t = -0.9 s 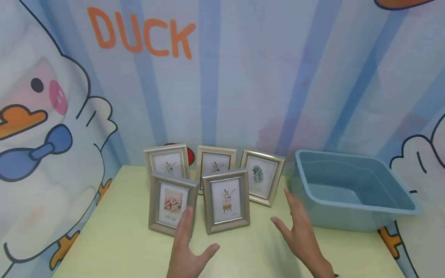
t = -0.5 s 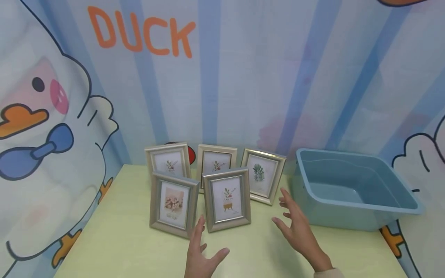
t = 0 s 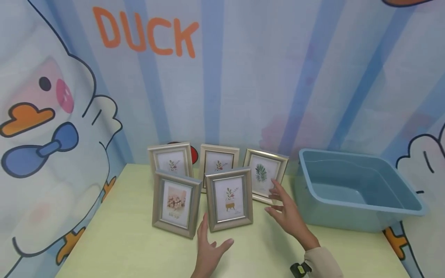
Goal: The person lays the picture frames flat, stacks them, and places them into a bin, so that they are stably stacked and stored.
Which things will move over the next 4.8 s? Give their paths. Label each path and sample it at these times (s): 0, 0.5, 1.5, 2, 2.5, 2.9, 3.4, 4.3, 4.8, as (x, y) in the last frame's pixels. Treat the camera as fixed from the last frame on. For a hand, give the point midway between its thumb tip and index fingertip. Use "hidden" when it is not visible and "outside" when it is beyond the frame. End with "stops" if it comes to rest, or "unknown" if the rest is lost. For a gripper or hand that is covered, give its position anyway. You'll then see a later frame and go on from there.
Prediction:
silver picture frame with potted plant print: (229, 199) (229, 199) (231, 200) (239, 204) (244, 197) (245, 203) (247, 206) (250, 226) (250, 226)
left hand: (219, 219) (220, 211) (221, 208) (216, 212) (216, 215) (217, 217) (215, 213) (218, 218) (216, 213)
right hand: (265, 189) (252, 176) (244, 175) (255, 180) (267, 182) (269, 190) (273, 195) (271, 205) (272, 207)

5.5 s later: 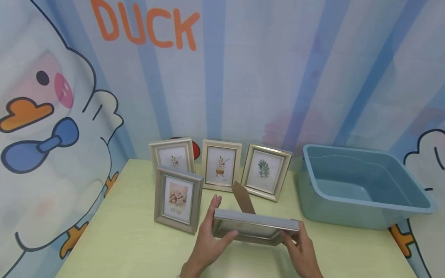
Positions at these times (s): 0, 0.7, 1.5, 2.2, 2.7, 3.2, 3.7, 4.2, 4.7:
silver picture frame with potted plant print: (254, 226) (257, 241) (259, 233) (261, 228) (262, 225) (256, 222) (252, 225) (251, 227) (248, 228)
left hand: (225, 206) (225, 212) (226, 213) (223, 213) (222, 218) (221, 208) (219, 203) (218, 201) (215, 196)
right hand: (276, 219) (280, 229) (285, 225) (289, 222) (289, 221) (282, 212) (284, 210) (281, 217) (279, 219)

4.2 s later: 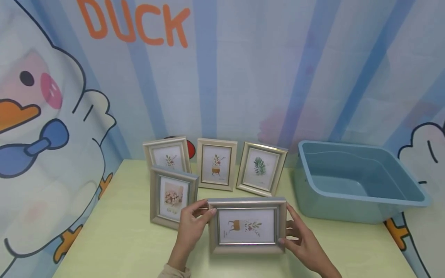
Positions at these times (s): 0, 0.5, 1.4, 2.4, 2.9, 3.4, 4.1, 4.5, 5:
silver picture frame with potted plant print: (248, 225) (245, 227) (249, 238) (246, 237) (244, 232) (243, 232) (243, 231) (238, 234) (238, 234)
left hand: (214, 200) (211, 195) (215, 219) (215, 222) (214, 219) (213, 219) (212, 221) (214, 223) (188, 220)
right hand: (277, 214) (276, 217) (278, 227) (271, 229) (269, 228) (269, 227) (269, 227) (269, 216) (244, 195)

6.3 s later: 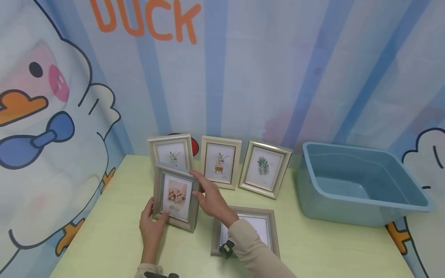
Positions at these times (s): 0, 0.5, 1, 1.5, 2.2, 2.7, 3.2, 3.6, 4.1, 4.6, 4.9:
silver picture frame with pink flower print: (177, 196) (182, 194) (198, 191) (212, 197) (221, 210) (225, 215) (227, 219) (230, 217) (233, 223) (236, 229) (238, 228)
left hand: (164, 199) (158, 205) (171, 204) (180, 204) (188, 206) (191, 208) (193, 209) (198, 202) (209, 201) (211, 206) (212, 207)
right hand: (194, 178) (207, 179) (228, 179) (243, 188) (250, 193) (251, 194) (250, 199) (252, 202) (254, 215) (257, 220) (260, 219)

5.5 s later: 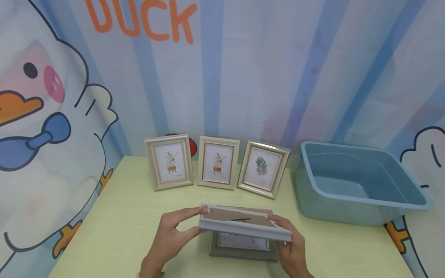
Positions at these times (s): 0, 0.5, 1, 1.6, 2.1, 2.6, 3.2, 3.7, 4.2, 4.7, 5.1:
silver picture frame with pink flower print: (244, 223) (242, 220) (234, 222) (228, 221) (229, 222) (232, 222) (236, 231) (243, 228) stops
left hand: (208, 212) (207, 209) (203, 201) (197, 198) (197, 195) (198, 193) (203, 214) (212, 212) (217, 210) stops
right hand: (267, 219) (264, 215) (258, 210) (261, 208) (260, 213) (263, 215) (267, 223) (270, 218) stops

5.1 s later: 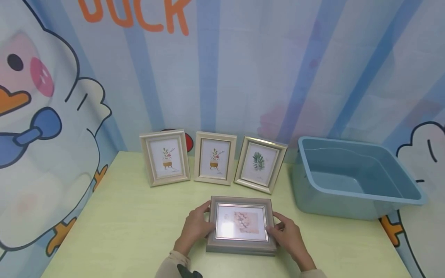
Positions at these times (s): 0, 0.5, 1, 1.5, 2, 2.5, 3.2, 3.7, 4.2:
left hand: (213, 207) (213, 208) (213, 208) (213, 200) (230, 173) (243, 166) (245, 164) stops
right hand: (266, 214) (266, 215) (266, 216) (272, 198) (278, 159) (280, 148) (278, 148) (283, 146) (291, 148)

